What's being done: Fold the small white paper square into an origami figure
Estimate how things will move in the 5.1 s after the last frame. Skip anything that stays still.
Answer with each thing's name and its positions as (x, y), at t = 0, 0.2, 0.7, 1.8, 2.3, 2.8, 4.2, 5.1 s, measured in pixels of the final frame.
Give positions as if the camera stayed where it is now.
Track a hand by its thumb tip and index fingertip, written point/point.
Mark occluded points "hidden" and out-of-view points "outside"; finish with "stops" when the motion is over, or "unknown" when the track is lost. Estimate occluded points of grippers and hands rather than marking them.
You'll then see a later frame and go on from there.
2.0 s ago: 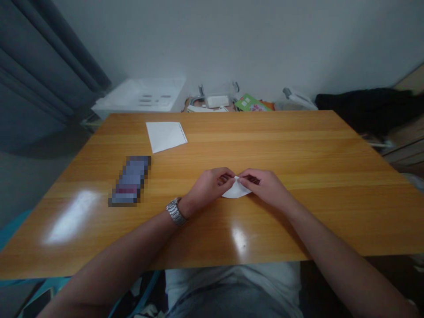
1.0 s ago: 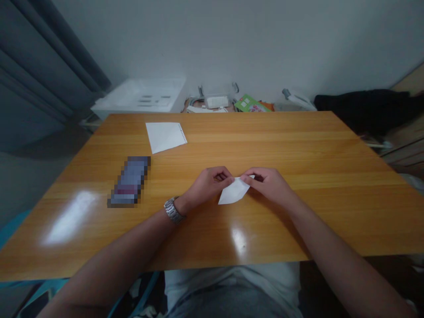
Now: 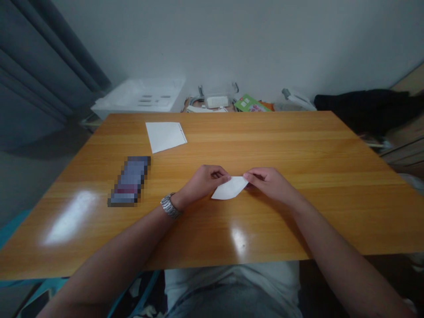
folded white origami paper: (231, 188) (232, 192) (233, 188) (235, 188) (237, 190) (239, 185) (243, 183) (240, 189)
left hand: (232, 178)/(229, 182) (235, 182)/(232, 185) (233, 178)/(231, 181) (233, 181)/(232, 182) (234, 183)/(233, 184) (232, 179)/(231, 181) (224, 170)/(222, 179) (227, 174)/(226, 178)

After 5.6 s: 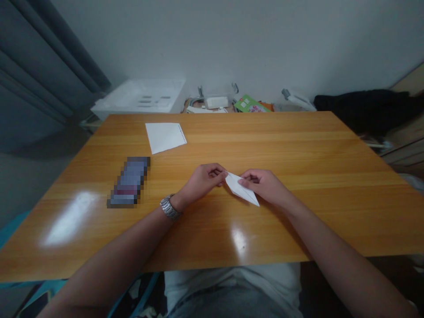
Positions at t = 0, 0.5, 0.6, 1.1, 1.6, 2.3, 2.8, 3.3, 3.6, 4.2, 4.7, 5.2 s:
left hand: (229, 174)/(227, 178) (230, 174)/(228, 177) (230, 173)/(228, 177) (225, 167)/(226, 175) (230, 176)/(229, 181) (232, 182)/(232, 184) (234, 183)/(233, 184) (233, 180)/(230, 182) (233, 179)/(230, 180) (228, 176)/(224, 184) (225, 171)/(220, 181) (233, 183)/(231, 182)

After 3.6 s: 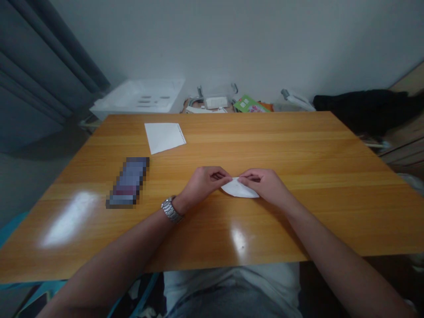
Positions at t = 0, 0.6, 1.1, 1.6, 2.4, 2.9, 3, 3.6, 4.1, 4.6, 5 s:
folded white origami paper: (238, 188) (242, 185) (241, 185) (233, 193) (227, 174) (233, 177) (235, 177) (229, 179) (231, 181) stops
left hand: (232, 179)/(230, 180) (227, 176)/(224, 184) (224, 171)/(219, 182) (232, 183)/(230, 183) (223, 169)/(218, 171) (225, 177)/(220, 179) (227, 178)/(223, 178) (223, 173)/(221, 172) (228, 178)/(228, 174) (230, 178)/(230, 177) (234, 179)/(233, 176)
right hand: (239, 179)/(238, 181) (242, 177)/(241, 178) (243, 176)/(241, 179) (231, 183)/(232, 181) (232, 177)/(234, 170) (238, 175)/(236, 175) (239, 175)/(237, 178) (235, 179)/(232, 176) stops

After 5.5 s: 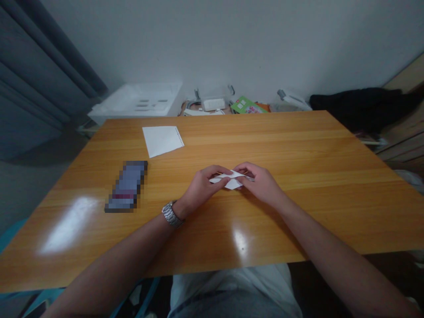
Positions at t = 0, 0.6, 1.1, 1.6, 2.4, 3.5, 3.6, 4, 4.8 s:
folded white origami paper: (233, 180) (229, 178) (226, 176) stops
left hand: (230, 179)/(231, 174) (228, 173)/(225, 169) (226, 170)/(223, 172) (224, 168)/(220, 170) (230, 177)/(227, 171) (228, 176)/(225, 170) stops
right hand: (237, 178)/(233, 173) (235, 176)/(232, 174) (237, 176)/(231, 172) (237, 174)/(231, 172) (238, 171)/(237, 172) (239, 171)/(240, 173) (238, 172)/(240, 173) (243, 168)/(239, 175) (239, 173)/(239, 178)

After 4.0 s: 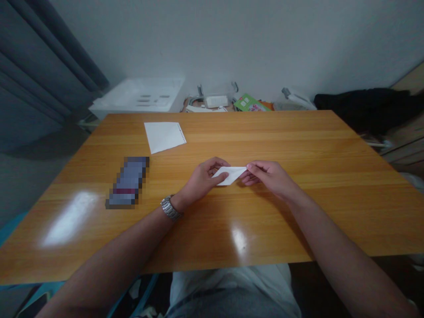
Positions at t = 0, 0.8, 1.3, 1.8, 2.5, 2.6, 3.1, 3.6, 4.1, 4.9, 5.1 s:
folded white origami paper: (230, 175) (228, 175) (230, 180) (231, 183) (235, 183) (237, 181) (239, 182) (240, 181) (240, 183) (233, 180) (233, 179)
left hand: (229, 175)/(228, 167) (229, 174)/(226, 166) (233, 175)/(228, 174) (234, 176)/(229, 178) (232, 175)/(230, 174) (231, 172)/(228, 170) (229, 170)/(227, 169) (226, 165)/(227, 172) (230, 170)/(227, 172) (230, 174)/(228, 176) (229, 174)/(227, 176)
right hand: (246, 166)/(242, 173) (242, 171)/(241, 176) (235, 178)/(237, 183) (236, 178)/(235, 184) (236, 177)/(236, 183) (237, 175)/(237, 180) stops

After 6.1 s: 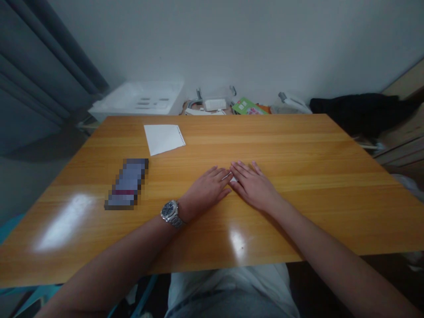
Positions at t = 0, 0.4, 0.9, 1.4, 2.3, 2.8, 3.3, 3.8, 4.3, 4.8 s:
left hand: (231, 190)/(234, 176) (232, 190)/(234, 176) (232, 190)/(238, 177) (231, 191)/(237, 179) (231, 191)/(237, 176) (227, 196)/(229, 176) (216, 196)/(217, 177) (216, 194)/(213, 171) (234, 198)/(237, 182) (234, 199)/(234, 179)
right hand: (232, 182)/(229, 168) (233, 186)/(229, 168) (242, 187)/(238, 169) (252, 187)/(248, 168) (238, 191)/(237, 171) stops

